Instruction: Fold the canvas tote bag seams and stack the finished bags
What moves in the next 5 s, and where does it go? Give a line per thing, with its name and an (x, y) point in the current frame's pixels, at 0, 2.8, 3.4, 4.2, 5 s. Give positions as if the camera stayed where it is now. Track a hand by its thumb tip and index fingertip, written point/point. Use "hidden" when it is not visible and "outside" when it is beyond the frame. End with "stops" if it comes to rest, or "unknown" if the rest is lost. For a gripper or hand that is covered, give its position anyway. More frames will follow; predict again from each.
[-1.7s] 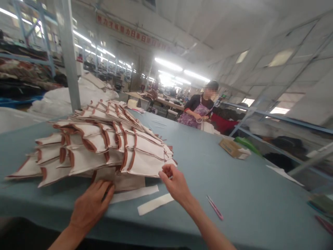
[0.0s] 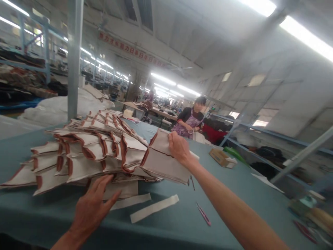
cream canvas bag with brown trim: (165, 160) outside outside outside outside
left hand: (114, 187)/(113, 175) outside outside outside outside
right hand: (168, 136)/(169, 139) outside outside outside outside

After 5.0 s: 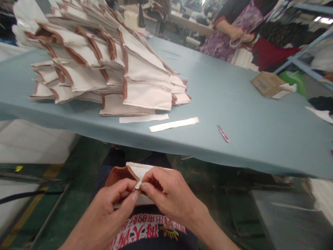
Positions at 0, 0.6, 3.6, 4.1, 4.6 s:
left hand: (143, 191)/(143, 199) (132, 179)/(137, 190) unknown
right hand: (141, 184)/(142, 190) (139, 186)/(137, 185) unknown

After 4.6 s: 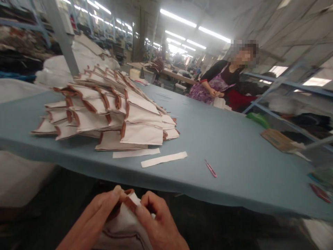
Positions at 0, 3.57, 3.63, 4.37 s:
cream canvas bag with brown trim: (125, 224) (122, 214) (122, 215) (124, 211)
white fabric strip: (136, 153) (148, 211) (149, 213) (136, 214)
left hand: (120, 196)/(123, 200) (141, 205)/(145, 205) (140, 207)/(146, 205) (148, 223)/(147, 245)
right hand: (132, 206)/(139, 221) (175, 203)/(172, 220) (176, 203)/(173, 223) (135, 212)/(131, 219)

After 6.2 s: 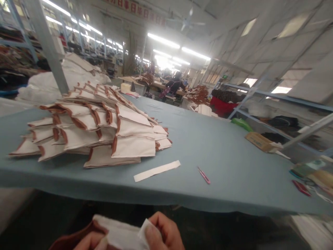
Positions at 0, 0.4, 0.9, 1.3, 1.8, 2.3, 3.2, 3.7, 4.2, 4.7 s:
cream canvas bag with brown trim: hidden outside (110, 244) outside outside outside outside outside outside outside

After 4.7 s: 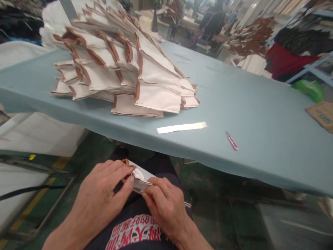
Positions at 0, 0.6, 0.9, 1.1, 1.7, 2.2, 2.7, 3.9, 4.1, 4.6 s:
cream canvas bag with brown trim: (140, 179) (145, 191) (152, 188) (149, 186) (146, 183) (144, 183) (144, 180) (143, 189) (140, 177) (136, 184)
white fabric strip: hidden (162, 200) (172, 169) (164, 172) (163, 170) (160, 165) (157, 167) (169, 190) (159, 202) (145, 202)
left hand: (129, 175)/(135, 175) (141, 176)/(144, 187) (148, 180)/(154, 186) (149, 179)/(155, 187) (153, 179)/(159, 187) (152, 179)/(161, 184) (151, 175)/(153, 183) unknown
right hand: (146, 188)/(143, 195) (163, 191)/(161, 199) (170, 164)/(168, 170) (162, 167)/(160, 174) (160, 165)/(159, 173) (159, 160)/(158, 167) (156, 162)/(154, 169) (154, 189)/(152, 192) (158, 197)/(156, 205) (149, 196)/(150, 209)

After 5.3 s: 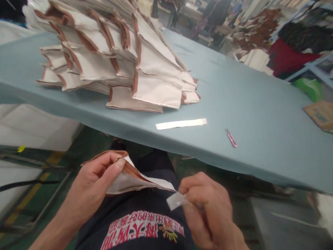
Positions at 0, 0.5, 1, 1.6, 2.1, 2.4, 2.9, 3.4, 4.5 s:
cream canvas bag with brown trim: (130, 177) (137, 181) (142, 200) (144, 205) (149, 203) (149, 200) (149, 210) (146, 210) (150, 211)
white fabric strip: (176, 201) (151, 171) (134, 181) (151, 163) (154, 163) (157, 180) (140, 192) (160, 166) (154, 191)
left hand: (128, 160)/(130, 172) (130, 187)/(137, 190) (131, 191)/(131, 204) (135, 185)/(129, 206) (146, 207)/(144, 222) (141, 202)/(141, 212) (140, 201)/(133, 222) (140, 196)/(133, 216) (141, 202)/(132, 219)
right hand: (185, 206)/(186, 219) (150, 170)/(149, 175) (133, 188)/(134, 191) (139, 182)/(143, 189) (154, 160)/(153, 166) (159, 181)/(156, 189) (145, 193)/(145, 200) (143, 189)/(147, 198) (151, 196)/(149, 199)

